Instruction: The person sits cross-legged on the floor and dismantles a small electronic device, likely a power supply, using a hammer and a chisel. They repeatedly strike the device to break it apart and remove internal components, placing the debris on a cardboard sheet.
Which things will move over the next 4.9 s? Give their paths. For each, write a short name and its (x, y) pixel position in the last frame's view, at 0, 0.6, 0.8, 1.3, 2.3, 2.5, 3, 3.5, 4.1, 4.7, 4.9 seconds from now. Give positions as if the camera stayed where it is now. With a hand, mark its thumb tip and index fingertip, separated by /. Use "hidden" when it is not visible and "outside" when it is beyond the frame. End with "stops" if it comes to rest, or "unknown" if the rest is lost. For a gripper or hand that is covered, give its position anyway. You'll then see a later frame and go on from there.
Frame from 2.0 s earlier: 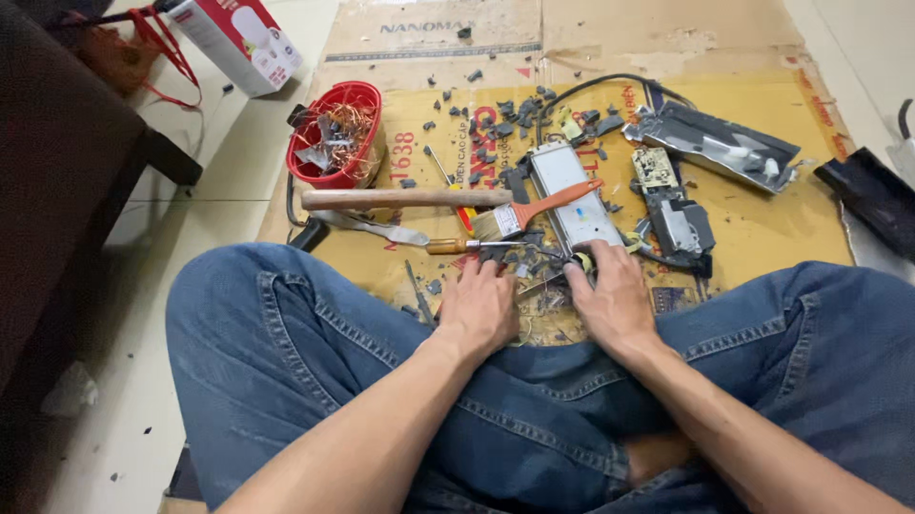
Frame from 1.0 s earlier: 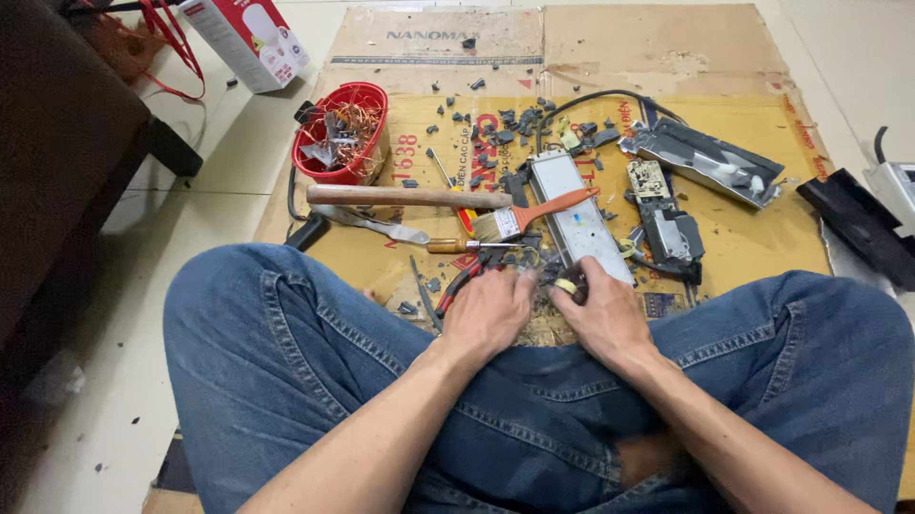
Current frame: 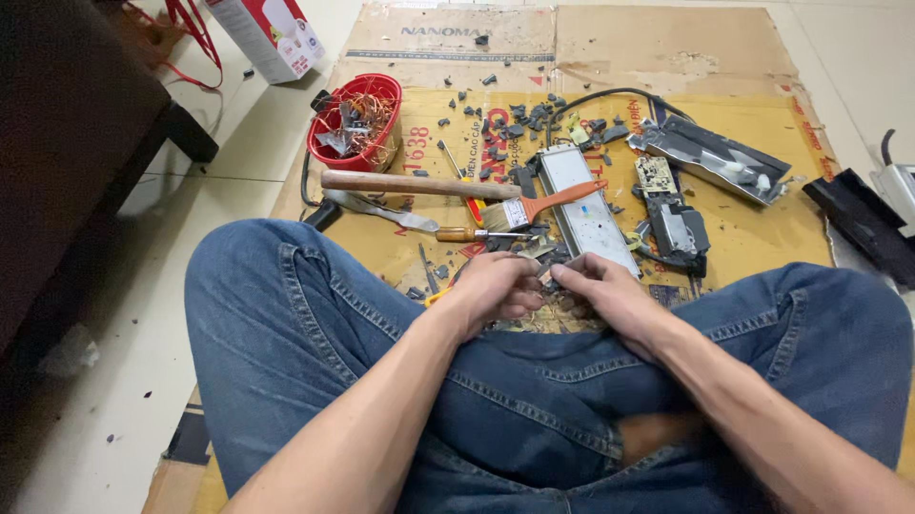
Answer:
small transformer with yellow tape: (555, 274) (554, 280) (552, 282) (553, 290) (551, 290) (551, 290) (551, 294) (550, 294) (555, 295) stops
left hand: (540, 268)/(537, 268) (543, 284)/(535, 288) (545, 286)/(536, 291) (542, 286)/(534, 292) (543, 278)/(539, 288) (543, 280)/(535, 287) (544, 286)/(535, 293) (543, 287)/(533, 291) (552, 290)/(536, 294) (554, 285)/(536, 287) (554, 284)/(538, 286)
right hand: (554, 270)/(559, 280) (550, 288)/(555, 278) (549, 291)/(552, 278) (551, 305)/(558, 284) (550, 292)/(557, 286) (556, 290)/(559, 289) (554, 297)/(558, 289) (553, 297)/(557, 289) (558, 291)/(559, 288) (552, 292)/(558, 288) (564, 288)/(564, 277)

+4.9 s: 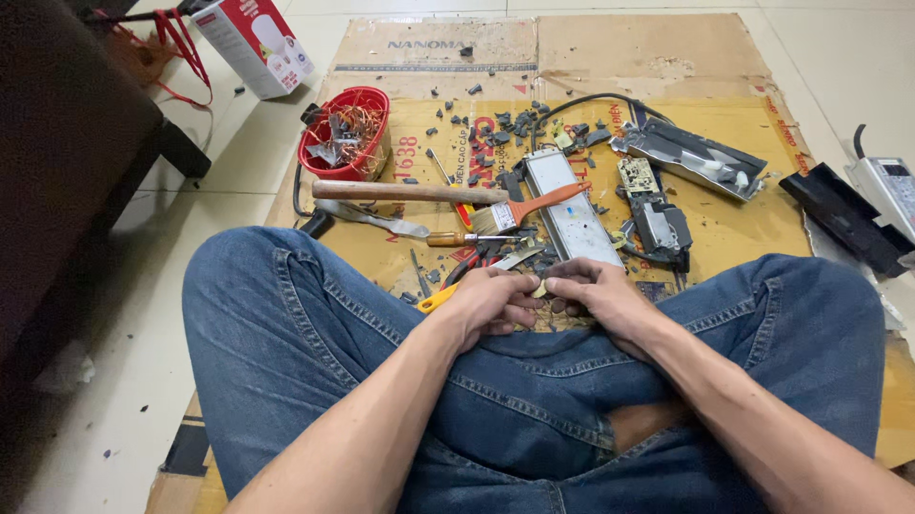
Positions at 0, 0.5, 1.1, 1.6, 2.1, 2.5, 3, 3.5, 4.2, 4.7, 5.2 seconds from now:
small transformer with yellow tape: (542, 286) (535, 286) (540, 288) (611, 251) (586, 255) (562, 272) (562, 269) (564, 275) (554, 272) (553, 288) (550, 292)
left hand: (539, 282)/(525, 285) (538, 270)/(528, 282) (539, 297)/(524, 282) (529, 277)/(530, 274) (530, 278)/(529, 268) (553, 280)/(556, 289) (553, 279)/(550, 281) (558, 295)/(551, 293) (558, 293)/(548, 296) (558, 311)/(548, 312) (549, 287)/(534, 290)
right hand: (550, 285)/(550, 275) (535, 291)/(549, 279) (537, 287)/(560, 297) (621, 235)/(591, 259) (594, 241)/(582, 269) (561, 254)/(556, 275) (565, 252)/(554, 274) (561, 257)/(559, 277) (559, 263)/(556, 261) (548, 284)/(550, 268) (547, 285)/(551, 279)

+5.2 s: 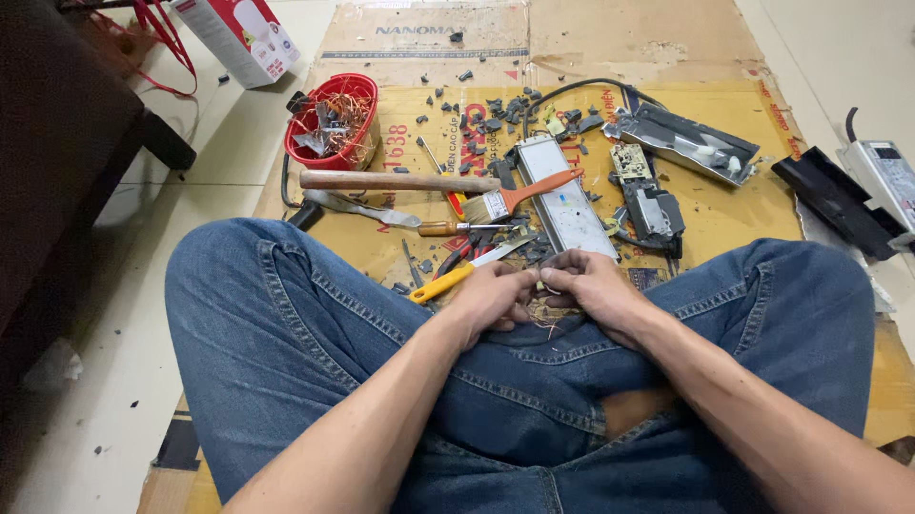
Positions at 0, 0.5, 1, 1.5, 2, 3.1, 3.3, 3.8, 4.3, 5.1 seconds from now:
small transformer with yellow tape: (542, 280) (535, 278) (530, 274) (536, 274) (547, 273) (567, 271) (554, 264) (544, 255) (542, 263) (540, 269)
left hand: (541, 275)/(526, 279) (547, 293)/(539, 272) (545, 282)/(530, 271) (536, 285)/(527, 272) (522, 272)/(524, 274) (535, 258)/(541, 279) (531, 249)/(530, 274) (528, 252)/(534, 266) (534, 259)/(540, 276) (497, 244)/(491, 257)
right hand: (539, 273)/(543, 267) (537, 274)/(536, 270) (534, 274)/(535, 271) (535, 274)/(544, 259) (543, 263)/(559, 258) (562, 265)/(546, 246) (557, 272)/(545, 245) (543, 259)/(541, 245) (543, 252)/(546, 255) (525, 259)/(531, 268)

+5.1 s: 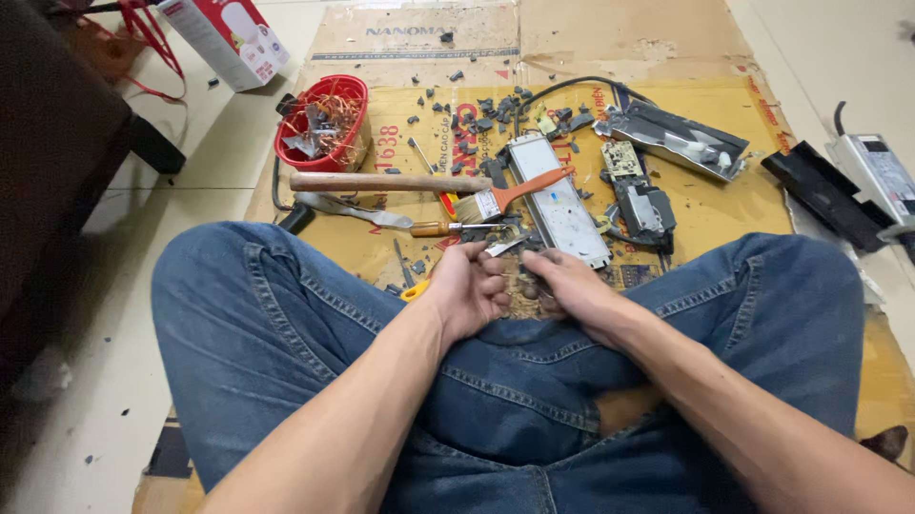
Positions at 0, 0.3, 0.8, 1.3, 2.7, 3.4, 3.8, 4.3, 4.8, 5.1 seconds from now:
small transformer with yellow tape: (530, 268) (526, 279) (537, 277) (549, 271) (542, 260) (542, 269) (590, 230) (583, 217) (579, 220) (577, 223)
wooden-handled chisel: (446, 228) (446, 228) (446, 228) (446, 228) (446, 228) (446, 228) (446, 228) (459, 217) (514, 209) (559, 208)
left hand: (488, 244)/(482, 257) (487, 246)/(473, 258) (487, 231)/(481, 246) (499, 242)/(491, 264) (492, 239)/(489, 257) (478, 247)/(482, 261) (466, 244)/(464, 245) (449, 241)/(445, 227) (515, 229)/(511, 241) (551, 207)/(550, 223)
right hand: (515, 258)/(523, 268) (506, 267)/(522, 276) (538, 257)/(527, 269) (547, 243)/(546, 265) (545, 255)/(539, 263) (542, 262)/(536, 257) (590, 219)/(584, 232) (569, 229)/(583, 214) (569, 233)/(580, 215) (571, 237)/(580, 215)

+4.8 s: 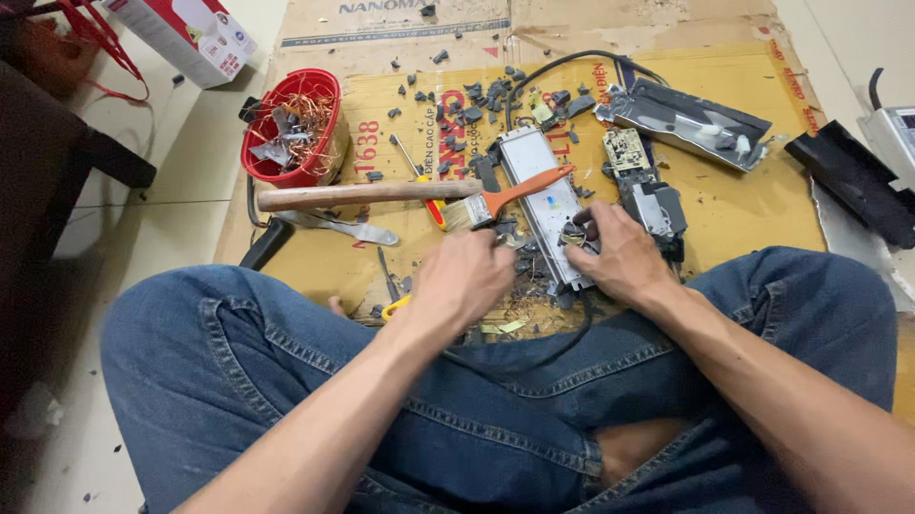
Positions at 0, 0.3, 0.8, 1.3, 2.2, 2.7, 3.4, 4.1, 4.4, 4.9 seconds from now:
yellow-handled knife: (406, 303) (406, 303) (406, 303) (406, 303) (406, 303) (438, 291) (469, 280) (476, 285) (439, 302) (439, 302)
wooden-handled chisel: (500, 240) (549, 245) hidden hidden hidden hidden (606, 190) (603, 184) (594, 192) (589, 193)
wooden-handled hammer: (379, 191) (379, 191) (379, 191) (379, 191) (379, 191) (379, 191) (379, 191) (379, 191) (379, 194) (443, 149)
left hand: (503, 260)/(500, 267) (542, 238)/(542, 251) (539, 230)/(534, 235) (550, 230)/(536, 234) (547, 229)/(539, 226) (584, 200)/(574, 201) (460, 283)/(448, 276) (463, 287)/(451, 279) (442, 220)/(419, 188) (459, 166)/(450, 191)
right hand: (566, 249)/(579, 226) (568, 254)/(579, 226) (573, 251)/(580, 223) (573, 251)/(580, 224) (570, 253)/(579, 227) (573, 251)/(585, 241) (567, 224)/(587, 235) (570, 221)/(580, 230) (567, 230)/(588, 241) (564, 226)/(589, 240)

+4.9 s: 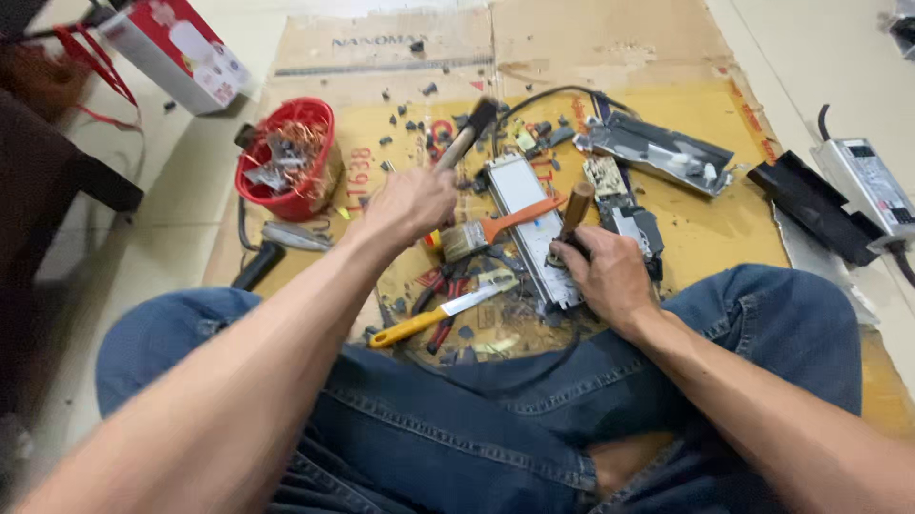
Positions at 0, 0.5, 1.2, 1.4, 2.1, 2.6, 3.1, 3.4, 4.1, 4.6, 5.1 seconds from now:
wooden-handled chisel: (575, 214) hidden hidden hidden hidden hidden (599, 211) (624, 204) (617, 208) (591, 215) (586, 212)
wooden-handled hammer: (436, 174) (560, 238) (540, 251) (560, 237) (539, 269) (559, 180) (457, 208) (432, 308) (425, 328) stops
left hand: (453, 190)/(443, 213) (573, 249)/(540, 279) (567, 248)/(537, 292) (570, 226)/(538, 259) (560, 272)/(527, 297) (593, 175)/(554, 214) (496, 205)/(472, 244) (458, 264)/(452, 295) (436, 271)/(452, 308) stops
right hand: (552, 246)/(576, 259) (567, 249)/(577, 262) (568, 256)/(573, 258) (572, 260)/(578, 257) (568, 256)/(575, 257) (577, 257)/(574, 260) (565, 241)/(577, 256) (568, 241)/(573, 260) (570, 238)/(574, 245) (560, 247)/(568, 258) (558, 247)/(561, 246)

